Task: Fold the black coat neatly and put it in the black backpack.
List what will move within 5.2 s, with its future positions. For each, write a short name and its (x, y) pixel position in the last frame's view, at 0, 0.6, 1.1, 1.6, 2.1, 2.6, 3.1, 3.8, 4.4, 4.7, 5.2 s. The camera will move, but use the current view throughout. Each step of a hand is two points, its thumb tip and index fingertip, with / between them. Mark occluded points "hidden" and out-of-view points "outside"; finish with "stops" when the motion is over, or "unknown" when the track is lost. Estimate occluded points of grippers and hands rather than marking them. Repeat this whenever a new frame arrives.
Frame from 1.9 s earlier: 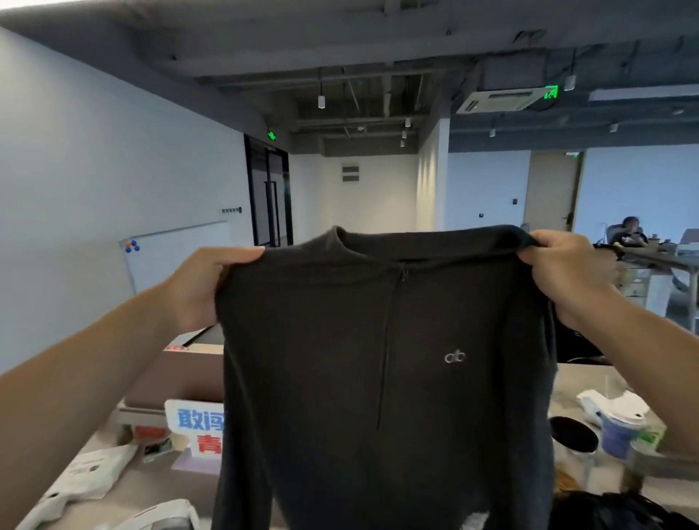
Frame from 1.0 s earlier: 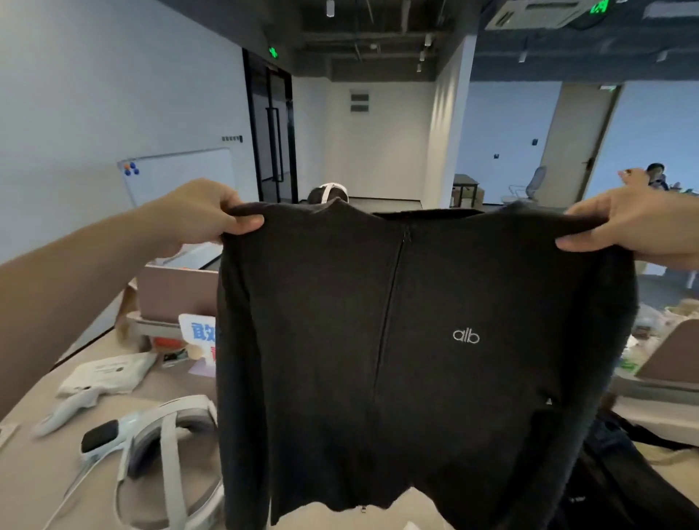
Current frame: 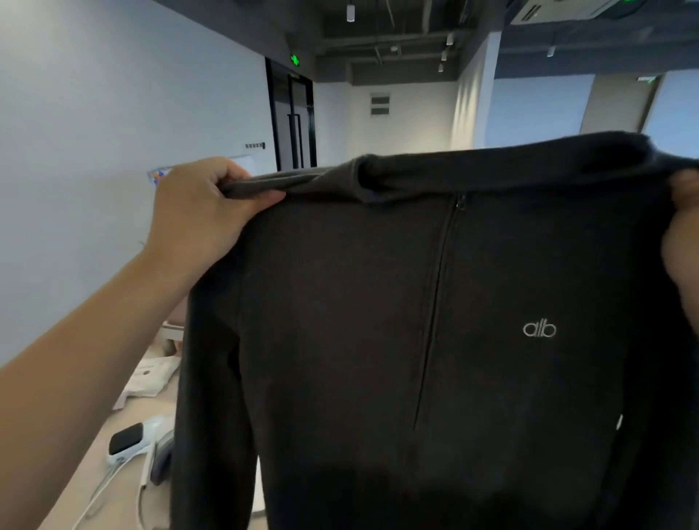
black zip-up coat: (426, 361) (389, 526) outside outside (427, 513) (424, 509) (429, 510) (412, 525) (404, 529) (405, 518) (388, 503)
left hand: (280, 184)/(259, 186) (376, 511)/(359, 476) (415, 501)/(413, 471) outside (582, 524)/(580, 515) (586, 517)/(566, 498) (527, 498)/(532, 496) (361, 436)/(376, 461) (329, 454)/(323, 445) (292, 468)/(293, 455) (247, 499)/(248, 491)
right hand: (682, 167)/(672, 190) (408, 513)/(429, 489) outside outside outside outside (682, 454)/(678, 455) (420, 499)/(423, 475) (473, 498)/(483, 475) (407, 513)/(411, 490) outside

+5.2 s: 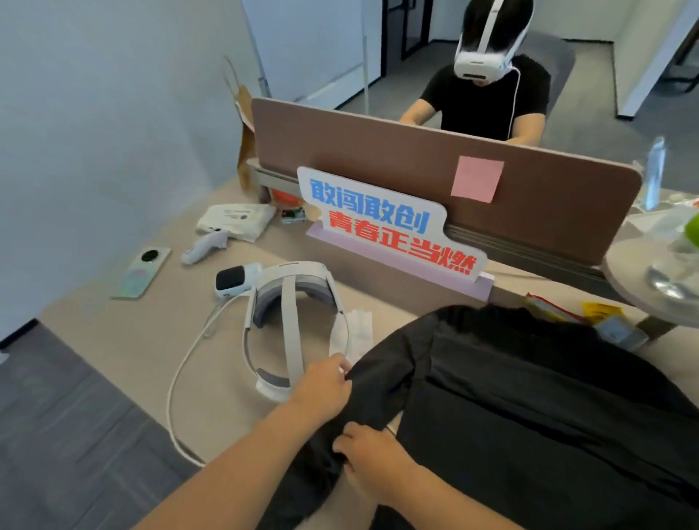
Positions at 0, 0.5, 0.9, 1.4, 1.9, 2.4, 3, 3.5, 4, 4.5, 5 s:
black zip-up coat: (524, 432) (519, 443) (537, 436) (535, 447) (545, 436) (539, 429) (533, 467) (549, 528) outside (564, 401) (540, 391)
left hand: (350, 374)/(351, 365) (340, 330)/(348, 335) (434, 347)/(439, 359) (474, 384)/(467, 393) (487, 371)/(487, 369) (469, 376)/(462, 344) (449, 403)/(426, 366) outside outside (463, 355)/(440, 338) (451, 367)/(416, 354)
right hand: (346, 453)/(340, 441) (329, 413)/(317, 404) (583, 416)/(567, 410) (604, 428)/(596, 427) (692, 432)/(689, 435) outside outside outside outside (685, 467)/(692, 466) (677, 476)/(679, 480)

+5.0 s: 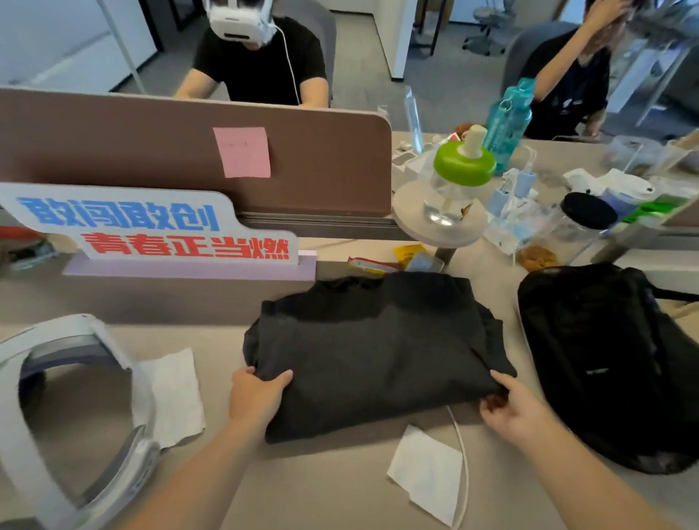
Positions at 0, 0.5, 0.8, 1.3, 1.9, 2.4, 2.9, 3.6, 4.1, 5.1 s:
black zip-up coat: (377, 352) (325, 371) (325, 379) (451, 405) outside outside outside outside outside outside
black backpack: (612, 366) (612, 366) (612, 366) (612, 366) (612, 366) (612, 366) (612, 366) outside outside outside
left hand: (292, 369)/(256, 371) (287, 354)/(309, 366) (275, 354)/(292, 368) (469, 347)/(448, 332) outside outside outside outside outside outside
right hand: (484, 372)/(486, 375) (336, 395)/(330, 377) (320, 423)/(323, 399) (523, 418)/(516, 426) outside outside outside outside outside outside

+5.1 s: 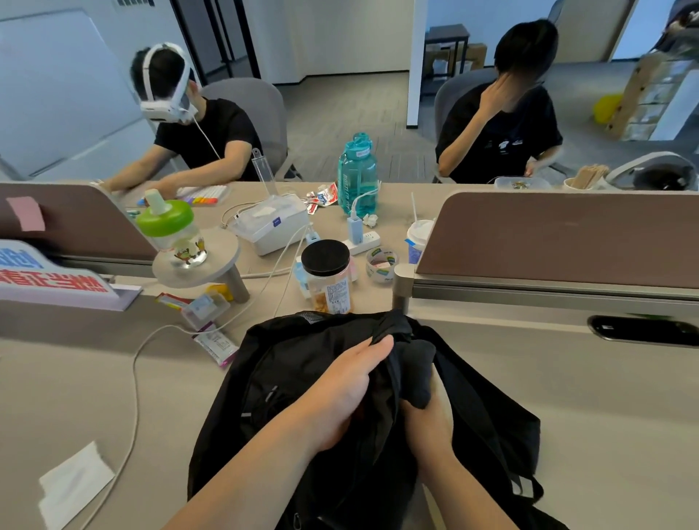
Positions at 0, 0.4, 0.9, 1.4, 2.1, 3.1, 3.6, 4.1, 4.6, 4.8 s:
black backpack: (349, 437) (352, 433) (350, 414) (303, 366) stops
left hand: (392, 340)/(415, 351) (449, 382)/(456, 374) (430, 441)/(437, 427) outside unknown
right hand: (396, 391)/(399, 371) (441, 387)/(447, 395) (453, 434)/(465, 430) outside/(16, 454) unknown

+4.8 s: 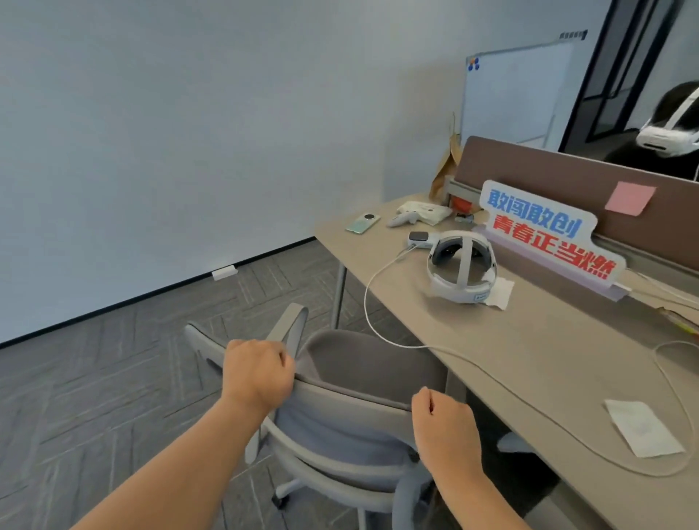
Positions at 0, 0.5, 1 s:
gray office chair: (339, 421) (348, 346) (363, 316)
left hand: (283, 351)/(276, 377) (348, 275)/(340, 293) (363, 258)/(351, 273)
right hand: (420, 387)/(420, 428) (444, 346)/(432, 367) (458, 330)/(441, 347)

